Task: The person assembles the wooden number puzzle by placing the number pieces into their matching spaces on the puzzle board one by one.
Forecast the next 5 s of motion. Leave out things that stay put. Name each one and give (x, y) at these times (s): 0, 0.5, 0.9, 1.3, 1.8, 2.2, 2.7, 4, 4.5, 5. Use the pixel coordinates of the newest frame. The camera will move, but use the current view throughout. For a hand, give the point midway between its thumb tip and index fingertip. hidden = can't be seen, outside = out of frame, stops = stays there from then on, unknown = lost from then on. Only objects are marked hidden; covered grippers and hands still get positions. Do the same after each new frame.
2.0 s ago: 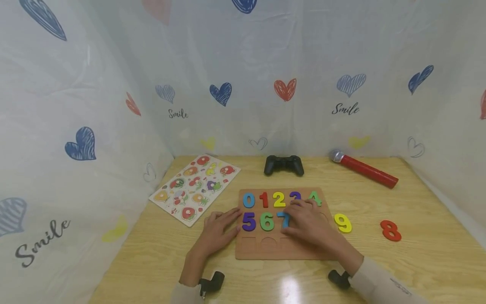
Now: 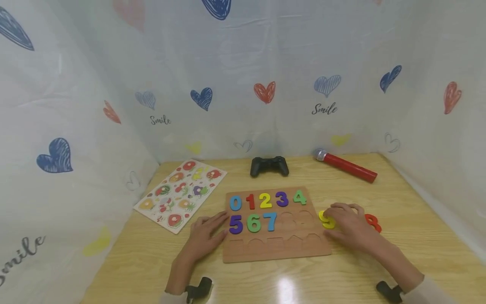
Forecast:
red number 8 piece: (372, 223) (372, 223) (371, 223) (371, 223) (372, 223) (372, 223) (364, 221) (339, 219) (331, 218) (324, 219)
right hand: (323, 227) (339, 225) (348, 224) (358, 225) (365, 226) (366, 227) (359, 225) (335, 223) (328, 223) (320, 224)

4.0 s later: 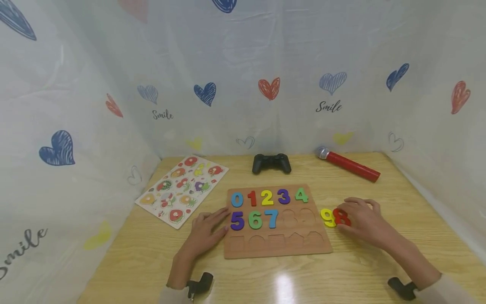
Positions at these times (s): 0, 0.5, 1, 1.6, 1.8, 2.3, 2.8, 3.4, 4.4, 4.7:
red number 8 piece: (342, 218) (334, 217) (327, 218) (317, 218) (314, 217) (307, 218) (302, 217) (295, 217) (290, 218) (290, 217)
right hand: (337, 222) (330, 222) (322, 223) (313, 221) (310, 221) (302, 221) (297, 220) (289, 221) stops

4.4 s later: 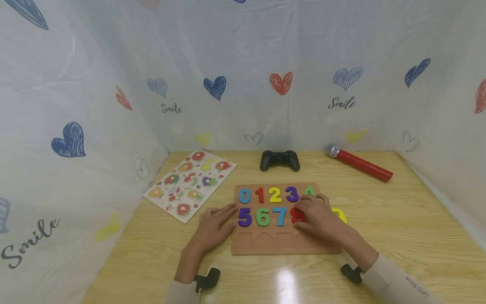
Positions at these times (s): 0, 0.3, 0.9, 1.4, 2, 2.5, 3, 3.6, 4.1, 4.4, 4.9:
yellow number 9 piece: (339, 215) (339, 215) (339, 217) (338, 218) (341, 217) (341, 217) (341, 217) (336, 215) (331, 216) (328, 215) (325, 216)
right hand: (293, 219) (297, 219) (317, 219) (327, 220) (333, 220) (338, 222) (336, 221) (332, 220) (328, 220) (325, 220) (321, 219)

